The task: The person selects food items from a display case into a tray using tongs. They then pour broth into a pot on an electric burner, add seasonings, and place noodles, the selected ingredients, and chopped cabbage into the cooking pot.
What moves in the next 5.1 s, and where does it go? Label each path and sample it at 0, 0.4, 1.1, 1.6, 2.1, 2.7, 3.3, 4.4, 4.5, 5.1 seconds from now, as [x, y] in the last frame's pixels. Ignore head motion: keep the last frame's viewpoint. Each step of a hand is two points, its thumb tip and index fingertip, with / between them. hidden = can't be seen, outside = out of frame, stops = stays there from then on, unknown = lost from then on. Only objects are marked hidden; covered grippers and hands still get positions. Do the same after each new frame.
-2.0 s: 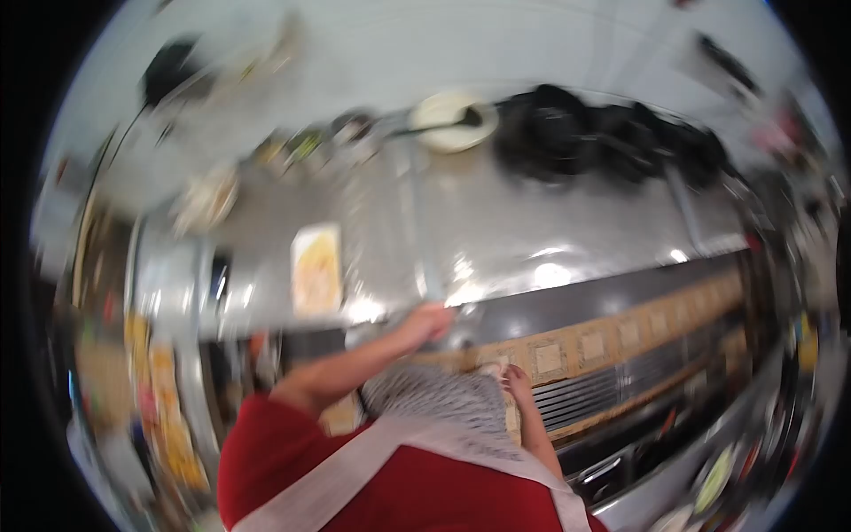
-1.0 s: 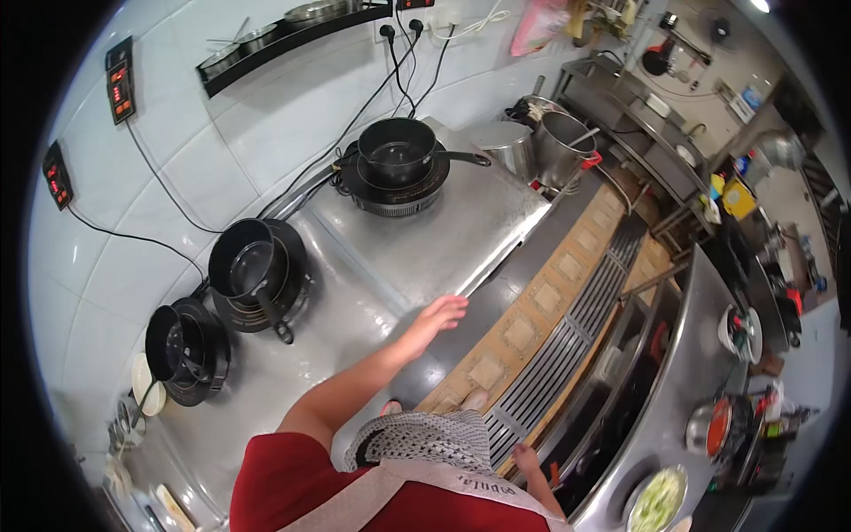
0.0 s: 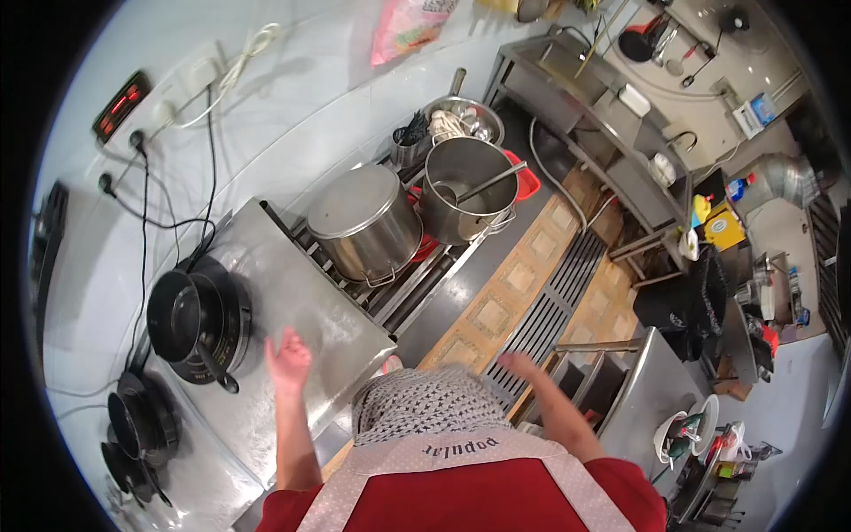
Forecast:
black saucepan: [185, 315] [185, 315] [185, 315] [185, 315] [185, 315] [185, 315] [185, 315] [184, 320] [183, 321] [296, 206]
open steel stockpot: [467, 189] [467, 189] [486, 200] [508, 207] [513, 204] [475, 196] [471, 176] [479, 182] stops
long steel ladle: [471, 192] [471, 192] [489, 180] [511, 203] [512, 216] [516, 181] [514, 163] [500, 173] [500, 172] [521, 152]
left hand: [268, 339]/[286, 330] [426, 143]/[421, 146] [468, 142]/[461, 152] [503, 163]/[502, 168] [509, 164]/[507, 169] [446, 143]/[446, 151] [439, 169]/[428, 168] [207, 362]/[223, 358] [210, 357]/[220, 346] [339, 306]/[332, 305]
right hand: [498, 363]/[498, 360] [512, 168]/[518, 152] [537, 222]/[533, 212] [550, 251]/[543, 233] [561, 254]/[547, 249] [585, 238]/[569, 230] [589, 219]/[579, 221] [541, 230]/[540, 232] [549, 230]/[549, 232] [577, 225]/[568, 217]

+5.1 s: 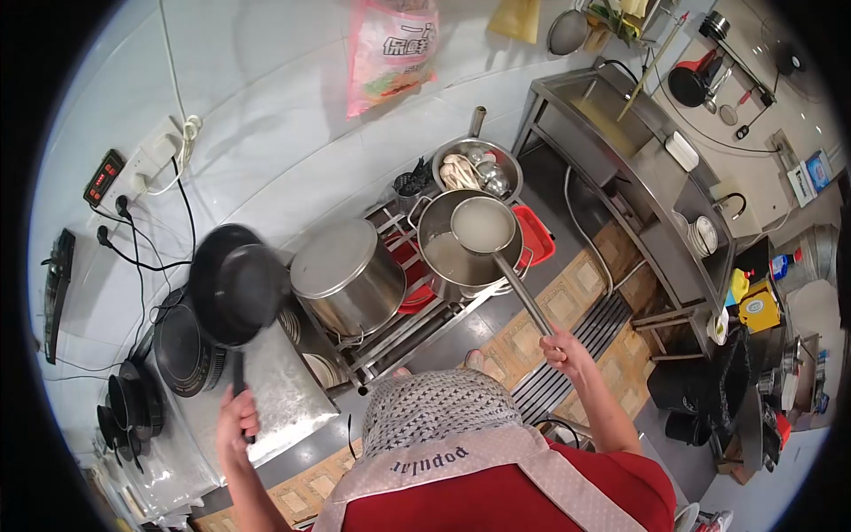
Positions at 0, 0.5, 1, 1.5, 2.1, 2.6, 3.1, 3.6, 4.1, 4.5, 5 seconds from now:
black saucepan: [238, 286] [420, 255] [420, 262] [420, 268] [419, 266] [394, 287] [386, 293] [403, 264] [398, 267] [323, 321] [188, 351]
long steel ladle: [491, 241] [484, 236] [463, 253] [455, 249] [471, 232] [471, 235] [473, 230] [447, 234] [449, 214] [471, 261] hidden
left hand: [247, 395]/[244, 391] [404, 329]/[396, 327] [416, 327]/[408, 323] [407, 340]/[401, 333] [412, 344]/[404, 339] [411, 368]/[402, 369] [400, 378]/[393, 377] [395, 345]/[389, 341] [385, 352]/[382, 349] [343, 416]/[338, 418] [209, 421]/[208, 425]
right hand: [547, 339]/[543, 322] [578, 354]/[562, 328] [552, 361]/[545, 331] [539, 364]/[540, 328] [570, 348]/[563, 319] [502, 276]/[503, 255] [550, 288]/[540, 273] [547, 357]/[548, 317] [564, 345]/[554, 322] [516, 278]/[521, 281] [480, 274]/[468, 278]

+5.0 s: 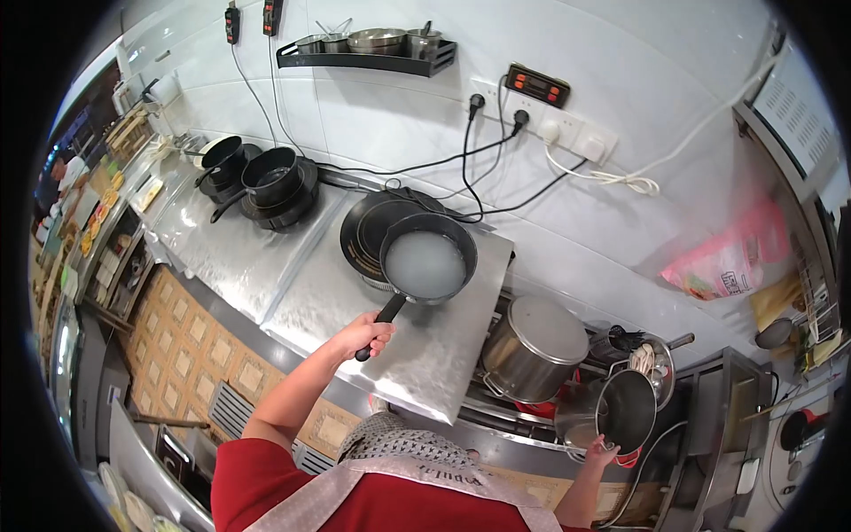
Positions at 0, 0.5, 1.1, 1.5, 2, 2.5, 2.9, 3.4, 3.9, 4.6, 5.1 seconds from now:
black saucepan: [427, 259] [397, 219] stops
yellow food slice: hidden hidden hidden hidden [374, 36] [370, 39] [378, 26] [357, 121] [371, 212] hidden hidden
small steel seasoning cup: [310, 45] [310, 45] [310, 45] [310, 45] [310, 45] [310, 45] [310, 45] [310, 45] [316, 41] [243, 85] [259, 214]
small metal spoon: hidden hidden [338, 31] [338, 31] [338, 31] [338, 31] [338, 31] [338, 31] [338, 31] [249, 89] [264, 213]
left hand: [395, 327]/[385, 325] [354, 260]/[349, 258] [331, 254]/[329, 253] [282, 273]/[281, 270] [250, 246]/[253, 243] [255, 244]/[258, 243] [252, 251]/[256, 250] [267, 72]/[265, 61] [323, 46]/[304, 26] [252, 97]/[229, 72] [269, 234]/[246, 200]
right hand: [616, 441]/[607, 435] [553, 312]/[551, 306] [537, 127]/[554, 99] [368, 38]/[368, 31] [385, 42]/[388, 39] [374, 42]/[377, 43] [375, 29]/[384, 27] [356, 120]/[363, 121] [373, 206]/[384, 197] [305, 192]/[311, 179] [261, 225]/[259, 221]

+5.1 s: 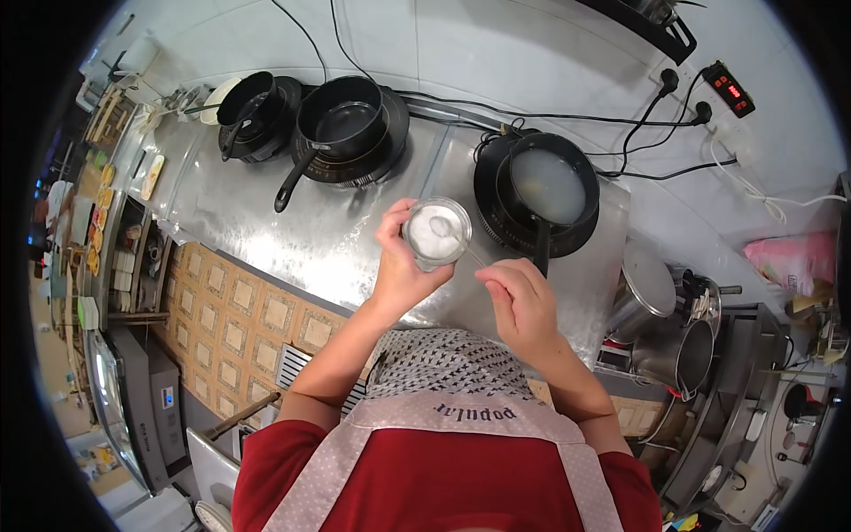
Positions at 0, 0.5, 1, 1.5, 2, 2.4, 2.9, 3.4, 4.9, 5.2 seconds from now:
small steel seasoning cup: [436, 231] [458, 229] [478, 224] outside outside outside outside hidden hidden hidden
small steel seasoning cup: outside outside outside outside outside outside outside [514, 248] [486, 236] [495, 230]
small metal spoon: [444, 229] [477, 244] [586, 207] [468, 18] outside outside hidden hidden hidden hidden
small metal spoon: outside outside outside outside outside outside outside [530, 226] [580, 208] [526, 239]
left hand: [452, 255]/[409, 213] [469, 256]/[431, 208] [485, 247]/[459, 197] [481, 39]/outside outside outside unknown
right hand: [493, 280]/[488, 273] [540, 261]/[522, 263] [608, 213]/[598, 214] [581, 234]/[579, 204] [610, 269]/[603, 248] [593, 272]/[584, 252] [590, 281]/[581, 262] [562, 189]/[543, 181] [606, 210]/[600, 212] [554, 251]/[547, 253]

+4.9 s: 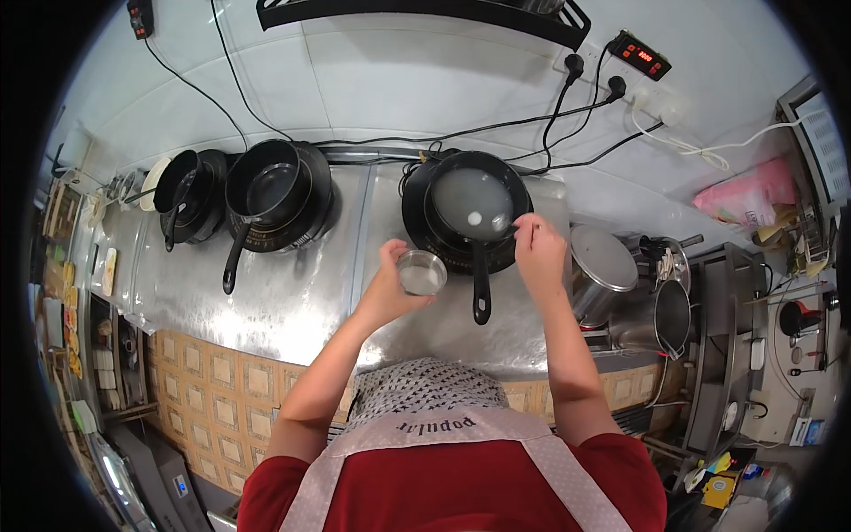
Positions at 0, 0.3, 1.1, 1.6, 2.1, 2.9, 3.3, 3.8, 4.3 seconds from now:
small steel seasoning cup: [420, 274] [426, 267] [425, 277] outside hidden hidden hidden hidden hidden
small metal spoon: [505, 222] [451, 274] [483, 248] hidden hidden hidden hidden hidden hidden
left hand: [434, 299]/[402, 244] [439, 296]/[409, 241] [437, 300]/[410, 250] outside [449, 48]/[431, 10] outside outside outside outside
right hand: [530, 219]/[526, 221] [479, 280]/[474, 283] [518, 241]/[507, 249] [555, 318]/[554, 298] [510, 477]/[513, 466] outside outside outside outside

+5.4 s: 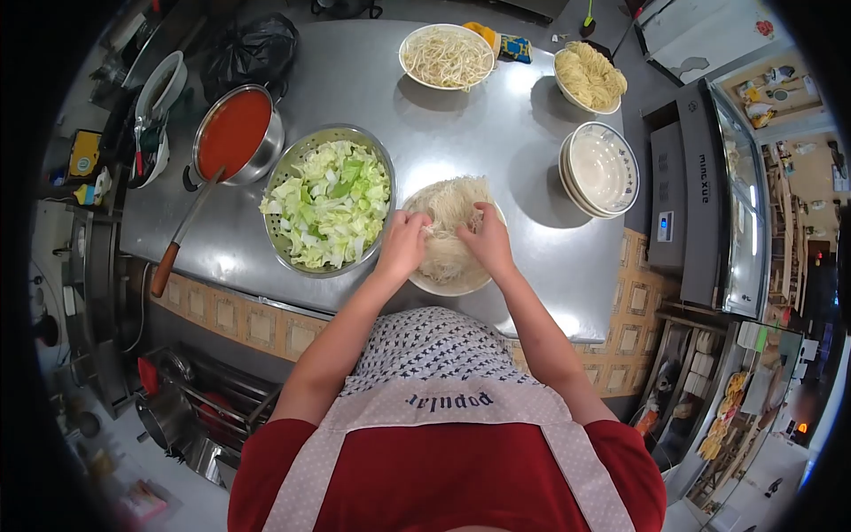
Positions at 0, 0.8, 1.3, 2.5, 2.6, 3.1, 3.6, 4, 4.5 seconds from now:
bunch of rice noodles: [449, 219] [454, 203] [468, 190] [409, 183] [412, 184] [407, 168] [388, 160] [377, 162] [323, 149]
left hand: [421, 232]/[425, 222] [430, 213]/[432, 198] [437, 223]/[410, 187] [424, 188]/[422, 173] [426, 190]/[424, 173] [427, 174]/[421, 162] [405, 175]/[410, 172] [397, 158]/[381, 138] [330, 138]/[321, 125]
right hand: [464, 227]/[480, 204] [469, 203]/[476, 196] [469, 186]/[489, 165] [468, 242]/[468, 227] [472, 235]/[471, 223] [467, 233]/[459, 224] [451, 245]/[453, 211] [452, 237]/[454, 240] [458, 234]/[455, 232]

